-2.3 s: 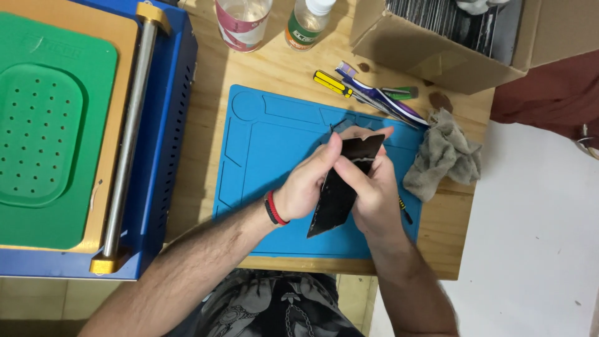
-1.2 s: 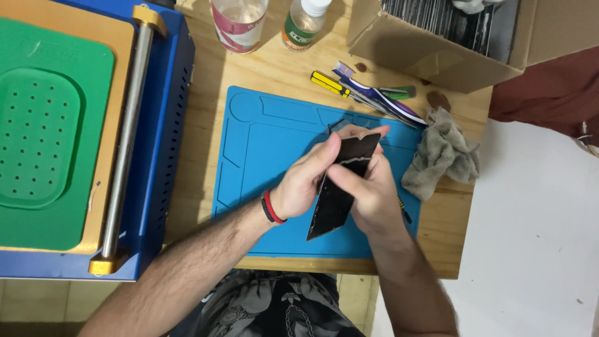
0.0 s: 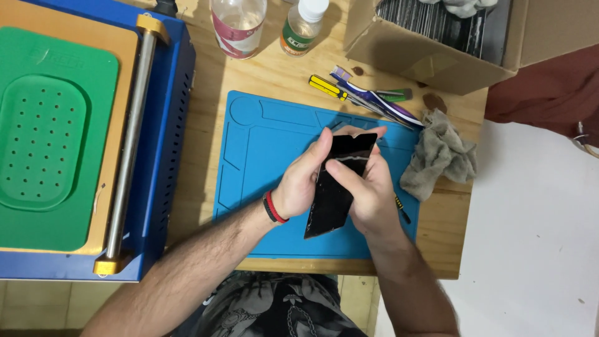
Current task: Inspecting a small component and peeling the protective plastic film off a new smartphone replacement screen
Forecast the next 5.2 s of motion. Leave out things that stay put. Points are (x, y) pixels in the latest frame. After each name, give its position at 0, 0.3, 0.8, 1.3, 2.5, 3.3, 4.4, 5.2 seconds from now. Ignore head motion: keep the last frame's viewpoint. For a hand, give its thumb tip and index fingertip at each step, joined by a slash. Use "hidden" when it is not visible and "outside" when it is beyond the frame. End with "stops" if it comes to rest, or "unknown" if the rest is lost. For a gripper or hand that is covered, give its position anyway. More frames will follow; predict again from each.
clear plastic film: (348, 161) (347, 161) (344, 160) (342, 160) (338, 163) (337, 164) (335, 152) (334, 160)
left hand: (333, 128)/(374, 138) (330, 127)/(373, 136) (332, 132)/(376, 138) (325, 130)/(373, 134) (323, 126)/(373, 138) (320, 124)/(370, 135) (304, 109)/(359, 112) (316, 116)/(362, 129)
right hand: (331, 163)/(328, 154) (330, 159)/(327, 149) (337, 169)/(334, 154) (331, 169)/(328, 148) (337, 158)/(329, 145) (346, 165)/(339, 147) (353, 161)/(337, 144) (347, 155)/(348, 126)

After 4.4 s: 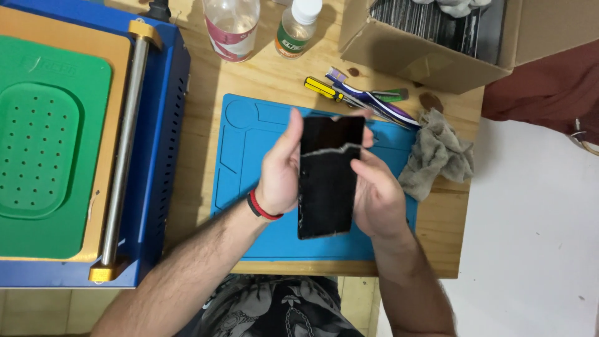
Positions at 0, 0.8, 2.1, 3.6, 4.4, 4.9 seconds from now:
left hand: (300, 111)/(355, 113) (312, 117)/(358, 129) (319, 125)/(359, 125) (304, 108)/(356, 123) (309, 108)/(357, 131) (309, 111)/(356, 134)
right hand: (350, 162)/(334, 145) (345, 155)/(345, 127) (345, 160)/(339, 140) (364, 151)/(353, 131) (352, 151)/(344, 131) (363, 150)/(343, 136)

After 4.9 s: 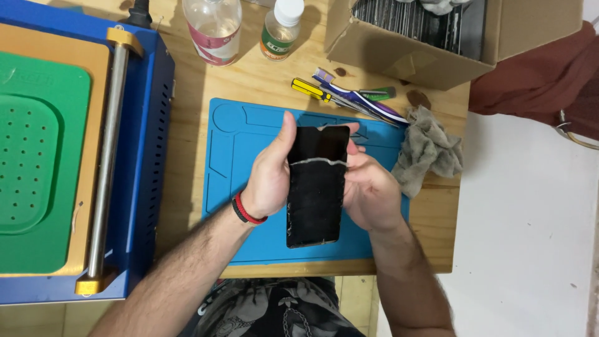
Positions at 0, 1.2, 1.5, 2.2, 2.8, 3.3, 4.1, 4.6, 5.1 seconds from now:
black smartphone screen: (317, 186) (316, 187) (306, 173) (314, 178) (319, 169) (320, 170) (319, 168) (308, 174) (305, 180)
clear plastic film: (319, 164) (318, 164) (306, 151) (315, 154) (327, 146) (328, 146) (336, 153) (326, 157) (318, 159)
left hand: (296, 115)/(344, 135) (292, 116)/(342, 132) (266, 105)/(343, 110) (287, 113)/(343, 122) (307, 123)/(345, 154) (309, 118)/(348, 154) (340, 146)/(343, 146) (325, 141)/(324, 142) (321, 141)/(317, 148)
right hand: (353, 151)/(332, 138) (368, 150)/(327, 155) (381, 139)/(378, 159) (333, 154)/(337, 155) (348, 148)/(352, 152) (347, 147)/(349, 149) (362, 149)/(347, 148) (332, 153)/(334, 156) (323, 154)/(330, 158)

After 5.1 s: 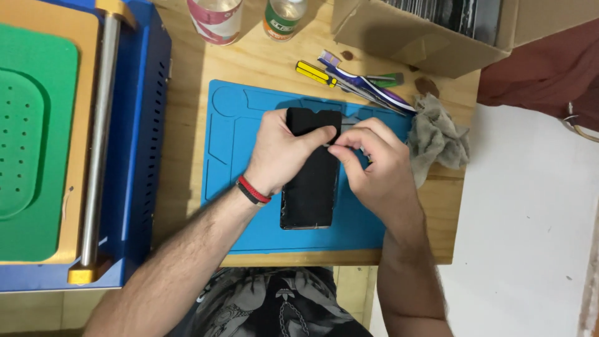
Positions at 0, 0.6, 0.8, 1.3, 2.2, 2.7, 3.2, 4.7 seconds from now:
black smartphone screen: (311, 169) (310, 175) (311, 175) (314, 173) (327, 171) (321, 177) (321, 174) (322, 183)
clear plastic film: (327, 148) (333, 149) (334, 149) (331, 147) (328, 146) (325, 151) (335, 151) (340, 157)
left hand: (328, 129)/(324, 136) (330, 131)/(327, 137) (330, 131)/(328, 136) (322, 126)/(320, 134) (329, 101)/(348, 111) (310, 117)/(318, 109) (334, 122)/(338, 130) (338, 128)/(339, 133)
right hand: (332, 143)/(339, 147) (345, 131)/(349, 142) (350, 129)/(353, 140) (345, 144)/(354, 138) (344, 150)/(345, 139) (340, 144)/(342, 150) (354, 139)/(351, 149) (361, 153)/(341, 142)

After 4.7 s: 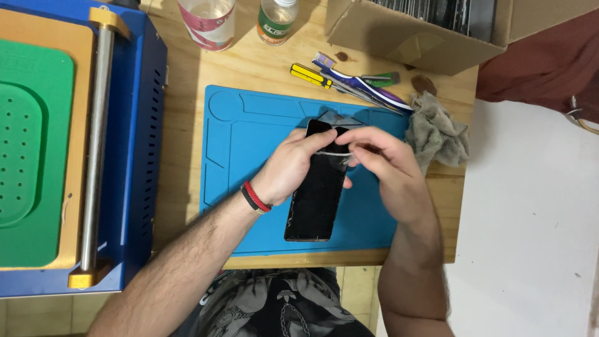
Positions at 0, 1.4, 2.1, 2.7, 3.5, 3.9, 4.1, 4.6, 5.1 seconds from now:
black smartphone screen: (319, 183) (320, 182) (320, 184) (320, 185) (318, 187) (327, 174) (337, 181) (347, 176) (350, 180)
clear plastic film: (335, 157) (331, 156) (332, 158) (324, 157) (329, 158) (337, 150) (347, 153) (361, 153) (366, 155)
left hand: (334, 129)/(336, 133) (327, 131)/(329, 135) (326, 129)/(330, 134) (329, 133)/(338, 138) (332, 123)/(341, 131) (339, 127)/(357, 137) (338, 127)/(365, 147) (343, 216)/(384, 162) (343, 227)/(382, 149)
right hand: (356, 153)/(336, 142) (341, 145)/(343, 150) (350, 146)/(346, 129) (328, 154)/(335, 154) (341, 146)/(344, 151) (343, 147)/(339, 141) (336, 153)/(343, 147) (366, 139)/(366, 145) (378, 130)/(377, 137)

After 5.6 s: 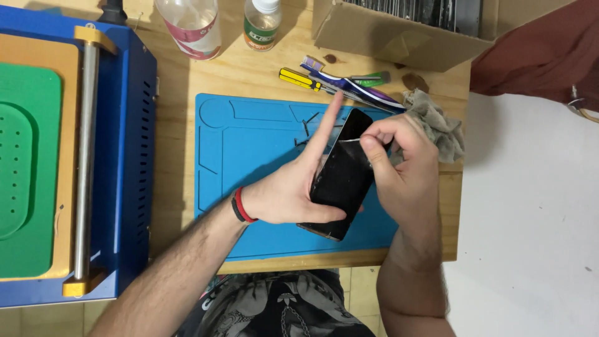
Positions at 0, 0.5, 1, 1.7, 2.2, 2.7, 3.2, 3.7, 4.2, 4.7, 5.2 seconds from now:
black smartphone screen: (343, 175) (304, 197) (329, 169) (318, 184) (308, 199) (312, 209) (313, 209) (309, 204) (310, 207) (315, 210) (318, 200)
clear plastic film: (354, 149) (307, 173) (326, 157) (319, 159) (314, 170) (325, 182) (323, 182) (319, 179) (323, 185) (324, 188) (322, 183)
left hand: (350, 214)/(339, 94) (312, 252)/(304, 152) (301, 229)/(294, 153) (316, 210)/(318, 162) (289, 184)/(333, 183) (294, 201)/(329, 173) (298, 180)/(341, 202) (296, 175)/(339, 186) (321, 205)/(303, 138) (325, 238)/(331, 160) (316, 226)/(322, 151)
right hand: (367, 137)/(366, 144) (308, 170)/(314, 173) (330, 151)/(333, 154) (321, 155)/(323, 158) (314, 170)/(320, 175) (334, 166)/(335, 173) (331, 167)/(336, 174) (337, 163)/(336, 166) (337, 173)/(335, 176) (323, 204)/(328, 181) (317, 185)/(345, 137)

